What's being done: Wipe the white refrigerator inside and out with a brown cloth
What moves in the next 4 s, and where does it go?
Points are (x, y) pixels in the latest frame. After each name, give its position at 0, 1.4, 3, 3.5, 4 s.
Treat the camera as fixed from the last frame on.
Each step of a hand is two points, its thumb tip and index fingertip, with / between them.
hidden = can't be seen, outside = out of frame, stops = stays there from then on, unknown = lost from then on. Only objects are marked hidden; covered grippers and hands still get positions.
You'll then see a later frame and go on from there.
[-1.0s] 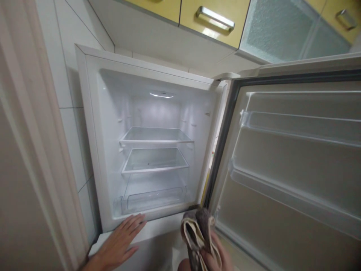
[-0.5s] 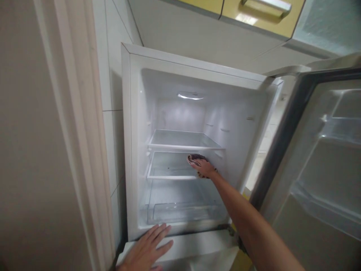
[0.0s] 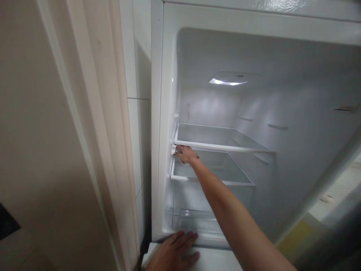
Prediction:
left hand: (187, 263)/(199, 255) (190, 257)/(198, 245) (189, 261)/(196, 246) (187, 257)/(198, 251) (190, 259)/(202, 253)

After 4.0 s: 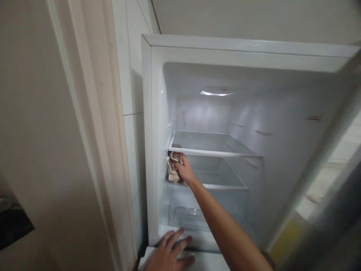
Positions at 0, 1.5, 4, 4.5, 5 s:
brown cloth: hidden (229, 171) (154, 190) (182, 34) (270, 32)
left hand: (185, 263)/(196, 257) (182, 257)/(196, 259) (183, 254)/(193, 246) (183, 254)/(193, 256) outside/(194, 254)

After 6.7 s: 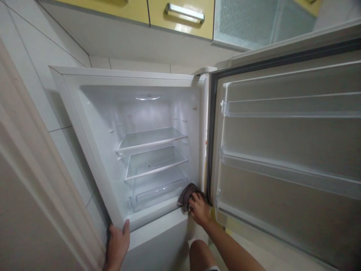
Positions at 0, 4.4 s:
brown cloth: (191, 196) (194, 157)
left hand: (125, 220)/(116, 222) (142, 226)/(144, 213)
right hand: (192, 210)/(188, 204) (192, 159)/(198, 149)

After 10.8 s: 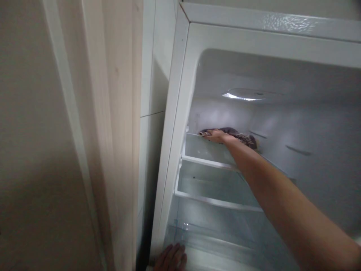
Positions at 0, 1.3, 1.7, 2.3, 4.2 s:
brown cloth: (228, 136) outside outside outside outside
left hand: (178, 259)/(184, 256) outside unknown
right hand: (203, 136)/(206, 135) outside outside outside outside

